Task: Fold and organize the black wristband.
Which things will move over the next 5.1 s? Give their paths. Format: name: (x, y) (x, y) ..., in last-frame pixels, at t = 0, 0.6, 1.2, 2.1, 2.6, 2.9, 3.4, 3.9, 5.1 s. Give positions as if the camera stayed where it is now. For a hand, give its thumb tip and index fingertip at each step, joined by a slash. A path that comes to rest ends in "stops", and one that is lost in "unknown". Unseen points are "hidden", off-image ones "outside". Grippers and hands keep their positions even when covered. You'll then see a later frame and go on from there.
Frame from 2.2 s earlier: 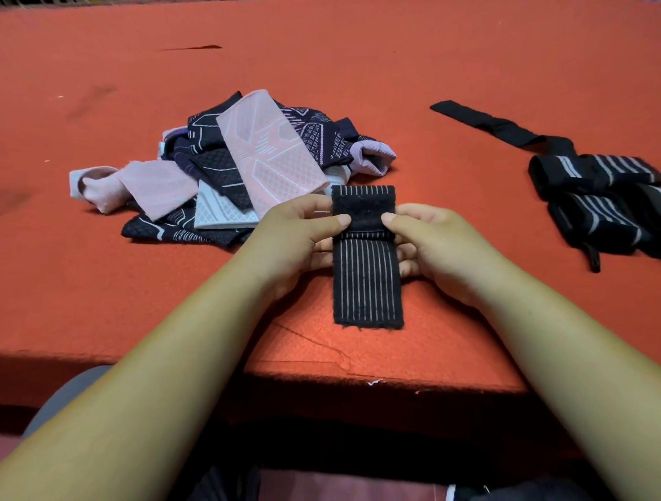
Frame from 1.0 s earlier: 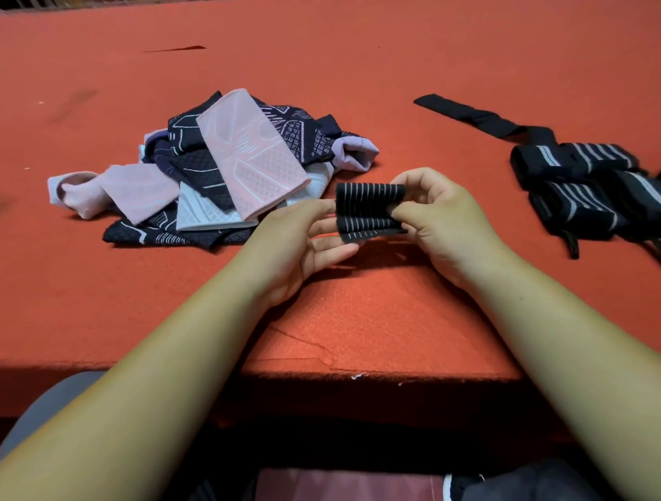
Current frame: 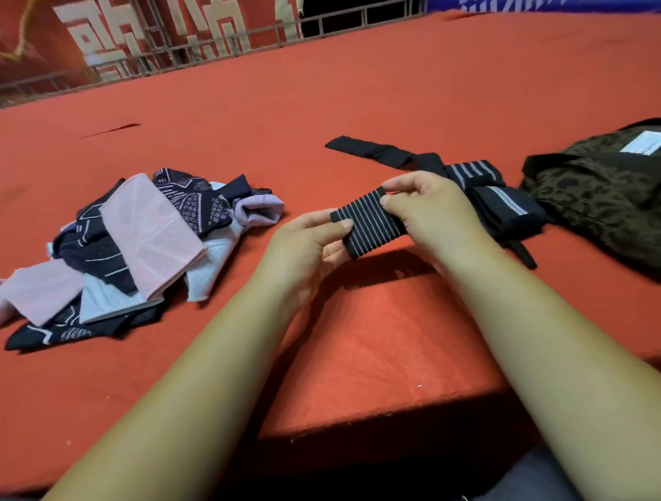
black striped wristband: (369, 221) (423, 176) (420, 191) (429, 187) stops
black striped wristband: (387, 154) (387, 154) (387, 154) (402, 142) (353, 149) (335, 176) (319, 246) (331, 251) (272, 299)
left hand: (348, 229)/(345, 217) (411, 177)/(406, 167) (415, 191)/(411, 190) (404, 141)/(416, 135) (353, 155)/(349, 142) (314, 202)/(323, 190) (262, 292)/(280, 291) (299, 186)/(311, 187) (257, 194)/(270, 195)
right hand: (385, 199)/(382, 191) (457, 171)/(445, 145) (469, 182)/(452, 158) (482, 176)/(462, 155) (426, 174)/(412, 143) (375, 168)/(359, 188) (328, 237)/(333, 219) (340, 234)/(331, 216) (285, 261)/(289, 259)

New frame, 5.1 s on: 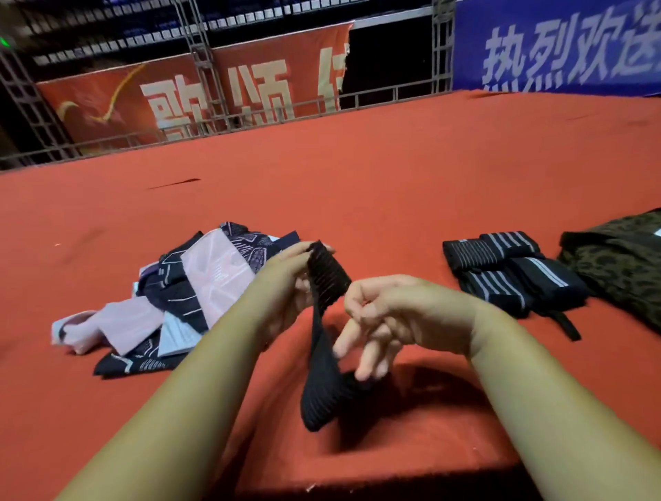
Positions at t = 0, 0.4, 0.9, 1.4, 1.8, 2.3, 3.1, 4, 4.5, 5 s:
black striped wristband: (322, 346) (270, 396) (284, 374) (288, 392) (291, 393) (291, 387) (290, 383) (297, 351) (293, 359) (300, 347)
left hand: (328, 254)/(336, 255) (285, 279)/(299, 286) (266, 300)/(259, 283) (266, 325)/(275, 313) (266, 336)/(281, 324) (282, 321)/(266, 308) (268, 321)/(275, 309) (275, 322)/(277, 316) (266, 328)/(281, 313) (288, 334)/(290, 319)
right hand: (360, 316)/(363, 314) (309, 316)/(307, 350) (296, 312)/(300, 327) (307, 314)/(299, 319) (311, 307)/(304, 314) (310, 291)/(294, 298) (315, 316)/(289, 307) (308, 315)/(296, 308) (315, 307)/(300, 307) (311, 313)/(307, 297)

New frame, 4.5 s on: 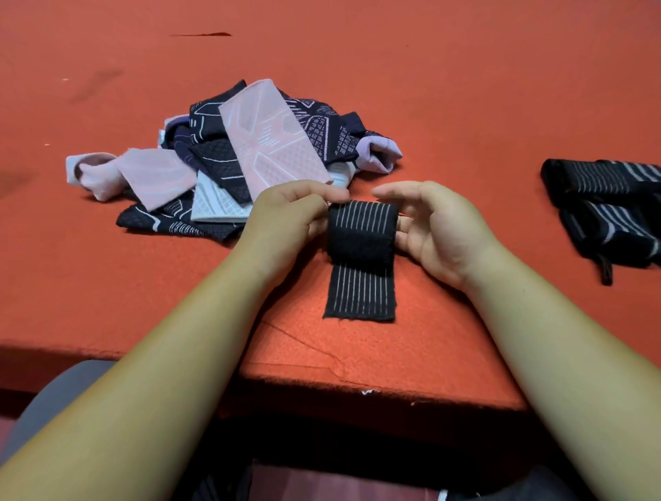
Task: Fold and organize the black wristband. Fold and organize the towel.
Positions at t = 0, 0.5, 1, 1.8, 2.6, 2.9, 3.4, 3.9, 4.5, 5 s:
black striped wristband: (362, 253) (372, 241) (370, 218) (410, 202) outside outside stops
pink patterned cloth sleeve: (271, 137) (271, 137) (271, 137) (271, 137) (271, 137) (271, 137) (271, 137) (271, 137) (274, 132) (305, 176)
left hand: (325, 213)/(346, 198) (349, 225)/(353, 209) (343, 207)/(344, 196) (389, 218)/(375, 194) outside outside (605, 208)/(646, 206) (397, 195)/(420, 189) (280, 177)/(292, 173) (267, 132)/(283, 147)
right hand: (392, 199)/(372, 196) (384, 206)/(383, 186) (399, 175)/(367, 208) (422, 206)/(416, 183) outside outside outside (453, 189)/(436, 184) (361, 203)/(354, 187) (336, 188)/(339, 205)

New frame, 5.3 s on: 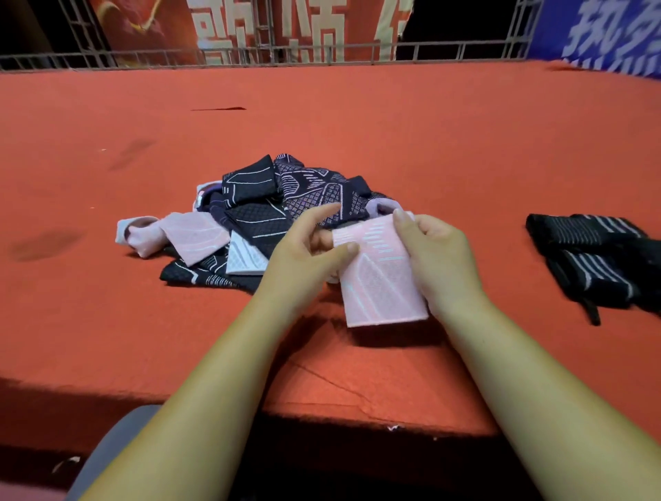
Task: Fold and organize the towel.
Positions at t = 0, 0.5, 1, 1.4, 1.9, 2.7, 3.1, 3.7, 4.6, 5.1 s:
pink patterned cloth sleeve: (379, 271) (371, 260) (378, 262) (377, 265) (393, 255) (441, 246) (479, 257) (530, 262) stops
light blue patterned cloth sleeve: (344, 244) (344, 244) (344, 244) (344, 244) (344, 244) (344, 244) (344, 244) (343, 235) (395, 233) (387, 252)
left hand: (351, 248)/(340, 212) (345, 240)/(344, 227) (351, 239)/(352, 228) (346, 236)/(347, 235) (371, 215)/(363, 226) (404, 280)/(402, 244) (400, 278)/(399, 256) (347, 274)/(348, 244) (364, 249)/(362, 244) (354, 226)/(372, 234)
right hand: (398, 213)/(400, 245) (388, 244)/(386, 224) (388, 244)/(386, 219) (390, 243)/(387, 238) (390, 242)/(388, 230) (428, 246)/(440, 241) (487, 261)/(504, 252) (427, 253)/(435, 242) (422, 225)/(420, 209) (407, 241)/(417, 210)

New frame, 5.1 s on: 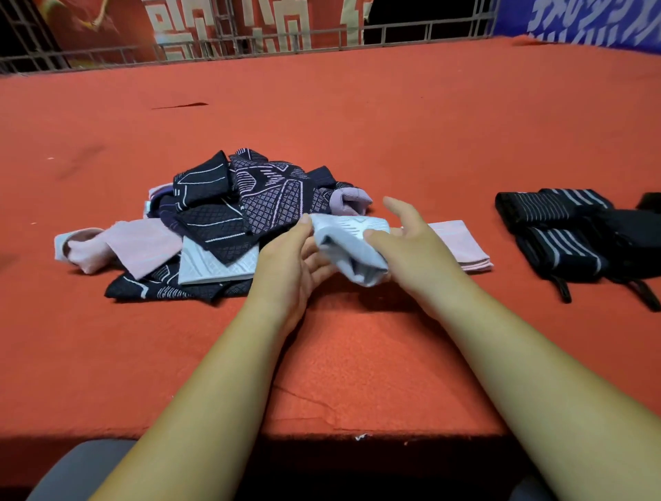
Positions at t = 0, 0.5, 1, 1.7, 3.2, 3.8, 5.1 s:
light blue patterned cloth sleeve: (350, 246) (376, 230) (361, 209) (357, 213) (342, 225) (354, 242) (352, 261)
left hand: (311, 221)/(332, 228) (352, 257)/(349, 236) (314, 242)/(303, 232) (356, 256)/(349, 243) (336, 232)/(319, 219) (300, 206)/(334, 216) (326, 234)/(315, 228)
right hand: (368, 232)/(378, 198) (407, 220)/(400, 189) (386, 218)/(420, 182) (364, 241)/(392, 180) (368, 223)/(368, 224) (388, 204)/(381, 213) (372, 230)/(370, 226)

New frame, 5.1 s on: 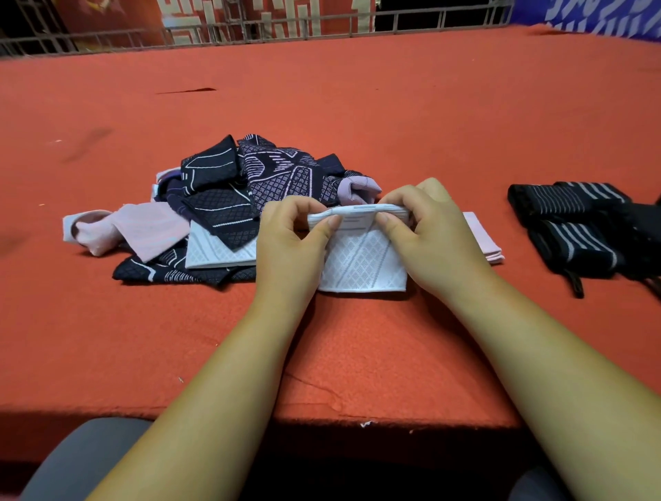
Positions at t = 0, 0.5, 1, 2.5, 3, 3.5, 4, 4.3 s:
light blue patterned cloth sleeve: (360, 249) (360, 248) (352, 254) (359, 243) (363, 241) (361, 232) (366, 227) (413, 214)
left hand: (334, 220)/(324, 214) (328, 213)/(330, 212) (319, 209)/(321, 229) (321, 214)/(322, 222) (322, 205)/(325, 223) (339, 230)/(322, 210) (333, 234)/(343, 220) (374, 225)/(377, 203)
right hand: (382, 218)/(379, 213) (386, 212)/(379, 209) (365, 223)/(362, 243) (386, 215)/(386, 225) (404, 197)/(397, 211) (384, 221)/(396, 206) (394, 221)/(405, 199) (451, 207)/(452, 182)

